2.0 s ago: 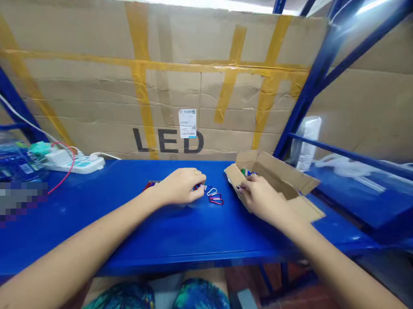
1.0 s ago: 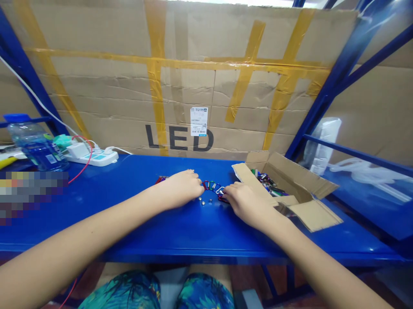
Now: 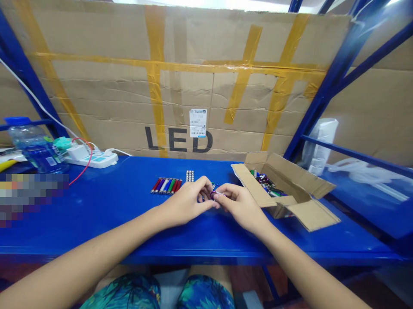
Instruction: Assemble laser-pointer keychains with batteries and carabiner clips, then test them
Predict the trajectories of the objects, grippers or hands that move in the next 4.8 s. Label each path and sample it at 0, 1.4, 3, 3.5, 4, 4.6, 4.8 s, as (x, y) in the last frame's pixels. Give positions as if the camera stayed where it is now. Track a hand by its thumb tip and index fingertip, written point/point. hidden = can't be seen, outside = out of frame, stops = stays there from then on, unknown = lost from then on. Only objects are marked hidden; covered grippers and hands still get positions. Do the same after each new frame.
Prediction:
blue laser pointer body: (212, 196) (188, 203) stops
left hand: (217, 203)/(213, 194) (203, 180)/(202, 180) (199, 175)/(201, 179) (200, 177)/(201, 181) (192, 193)/(193, 198) (193, 175)/(191, 178) (191, 172)/(190, 175)
right hand: (213, 194)/(214, 201) (235, 182)/(236, 186) unknown

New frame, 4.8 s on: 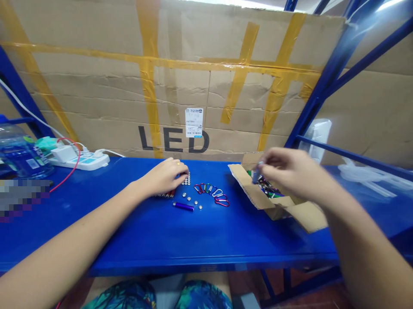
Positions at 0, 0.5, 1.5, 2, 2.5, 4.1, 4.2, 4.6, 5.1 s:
silver laser pointer body: (257, 173) (209, 207) (202, 221) stops
left hand: (187, 175)/(186, 177) (184, 191)/(186, 196) (185, 173)/(191, 174) (188, 174)/(192, 175) (189, 175)/(193, 176) (187, 174)/(192, 176) (187, 174)/(192, 176) (184, 174)/(190, 175) (190, 179)/(195, 174)
right hand: (261, 166)/(260, 170) (205, 210)/(210, 212) (277, 174)/(273, 173) (263, 178)/(251, 176) (265, 179)/(257, 176) (266, 184)/(265, 188) (266, 183)/(265, 187) (270, 168)/(269, 173) (201, 181)/(201, 181)

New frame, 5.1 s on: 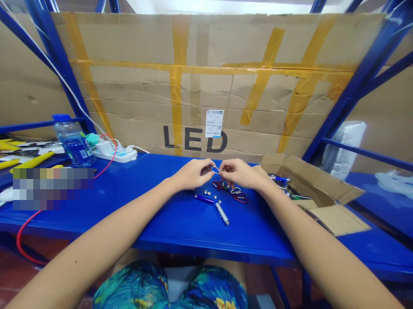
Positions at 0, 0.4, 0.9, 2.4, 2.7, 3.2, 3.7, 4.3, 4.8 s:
silver laser pointer body: (222, 214) (222, 214) (222, 214) (222, 214) (222, 214) (222, 215) (226, 183) (223, 171) (221, 173)
silver carabiner clip: (216, 170) (215, 172) (222, 186) (228, 207) stops
left hand: (212, 174)/(216, 170) (216, 171)/(217, 175) (205, 187)/(207, 190) (208, 167)/(208, 169) (208, 189)/(210, 190) (210, 196)/(210, 198) (212, 185)/(220, 184) (220, 171)/(224, 169) (223, 175)/(229, 172)
right hand: (222, 176)/(222, 177) (218, 175)/(217, 176) (229, 188)/(231, 190) (280, 166)/(281, 167) (259, 165)/(259, 166) (217, 215)/(229, 214) (229, 192)/(232, 193) (221, 175)/(216, 175) (220, 176)/(212, 174)

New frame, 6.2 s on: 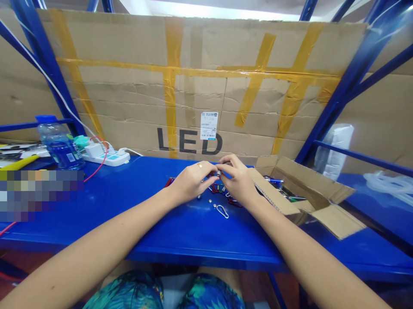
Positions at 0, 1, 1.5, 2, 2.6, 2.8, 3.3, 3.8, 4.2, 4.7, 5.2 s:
silver laser pointer body: (218, 173) (222, 166) (220, 174) (217, 175) (214, 172) (207, 163) (207, 164) (208, 166) (208, 168) (212, 173) (205, 162)
silver button battery: (210, 201) (210, 201) (212, 188) (215, 174) hidden hidden hidden hidden hidden hidden hidden
silver button battery: (215, 205) (215, 205) (215, 205) (215, 205) (215, 205) (215, 205) (215, 195) (216, 186) (216, 177) (215, 174) hidden
left hand: (217, 177)/(217, 175) (210, 193)/(212, 193) (207, 200)/(207, 201) (214, 175)/(217, 175) (213, 175)/(215, 173) (208, 166)/(210, 165) (210, 168)/(211, 166) (210, 170)/(212, 168) (211, 173)/(214, 171) (215, 179)/(217, 179) (205, 165)/(209, 164)
right hand: (221, 169)/(212, 170) (216, 172)/(213, 170) (215, 178)/(210, 176) (214, 180)/(211, 182) (212, 182)/(211, 181) (213, 194)/(213, 194) (216, 207)/(214, 210) (219, 206)/(210, 209) (221, 179)/(217, 180) (220, 176)/(215, 173) (214, 182)/(212, 184)

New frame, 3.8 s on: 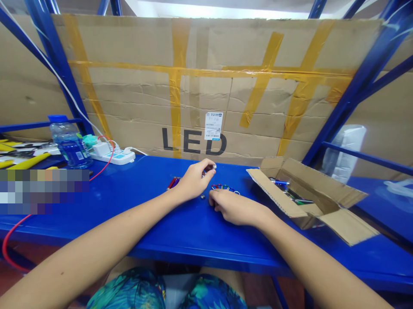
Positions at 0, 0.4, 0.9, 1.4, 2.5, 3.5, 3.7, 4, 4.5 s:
silver laser pointer body: (212, 167) (213, 168) (216, 174) (209, 163) (215, 171) (218, 175) stops
small metal end cap: (203, 197) (203, 197) (203, 197) (203, 197) (220, 170) (221, 175) stops
silver button battery: (220, 186) (221, 178) (220, 174) hidden hidden hidden hidden hidden hidden
left hand: (215, 171)/(217, 168) (216, 173)/(218, 172) (220, 179)/(222, 180) (210, 165)/(214, 165) (218, 174)/(220, 173) (217, 179)/(216, 183) (218, 177)/(219, 178) (218, 176)/(220, 177) (216, 173)/(218, 179)
right hand: (223, 207)/(214, 210) (225, 180)/(222, 180) (225, 177)/(220, 173) (219, 182)/(216, 185) (222, 173)/(219, 172) (220, 175)/(228, 184) stops

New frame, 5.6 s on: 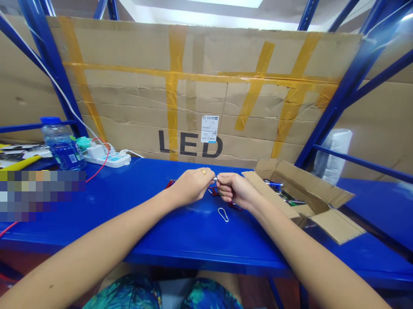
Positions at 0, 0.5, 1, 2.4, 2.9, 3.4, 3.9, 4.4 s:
silver laser pointer body: (214, 179) (208, 169) (209, 175) (213, 175) (208, 169) (210, 172) (214, 176) (213, 176)
silver carabiner clip: (223, 215) (222, 215) (218, 177) (221, 175) (223, 170) (219, 178) hidden hidden
small metal end cap: (216, 179) (213, 169) (213, 175) (216, 175) (217, 170) (215, 176) hidden hidden
left hand: (211, 179)/(212, 182) (207, 172)/(209, 171) (213, 177)/(212, 179) (212, 177)/(214, 175) (208, 171)/(208, 166) (214, 174)/(214, 173) (186, 143)/(208, 156) (192, 148)/(212, 161)
right hand: (215, 178)/(220, 183) (220, 213)/(226, 214) (214, 179)/(217, 184) (221, 176)/(223, 182) (226, 166)/(226, 174) (216, 175)/(216, 183) (219, 176)/(221, 182) (218, 177)/(219, 184)

